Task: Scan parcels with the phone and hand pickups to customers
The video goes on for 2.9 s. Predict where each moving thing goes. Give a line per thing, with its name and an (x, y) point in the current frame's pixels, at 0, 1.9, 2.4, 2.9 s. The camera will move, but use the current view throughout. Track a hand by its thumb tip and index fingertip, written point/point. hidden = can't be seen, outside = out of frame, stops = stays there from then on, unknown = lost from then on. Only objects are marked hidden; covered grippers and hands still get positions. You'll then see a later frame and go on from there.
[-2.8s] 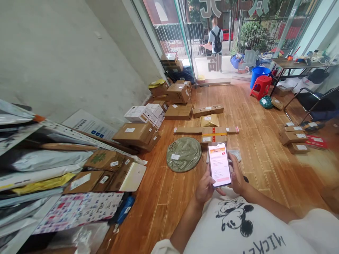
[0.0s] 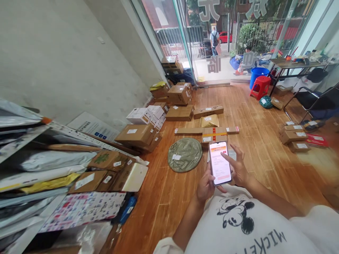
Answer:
smartphone: (220, 163) hidden (325, 141) (327, 136)

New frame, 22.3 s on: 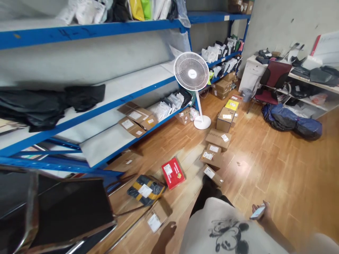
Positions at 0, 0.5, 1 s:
smartphone: (258, 212) (251, 204) (246, 186)
right hand: (261, 197)/(261, 204) (256, 191)/(255, 197) (254, 175)/(245, 175)

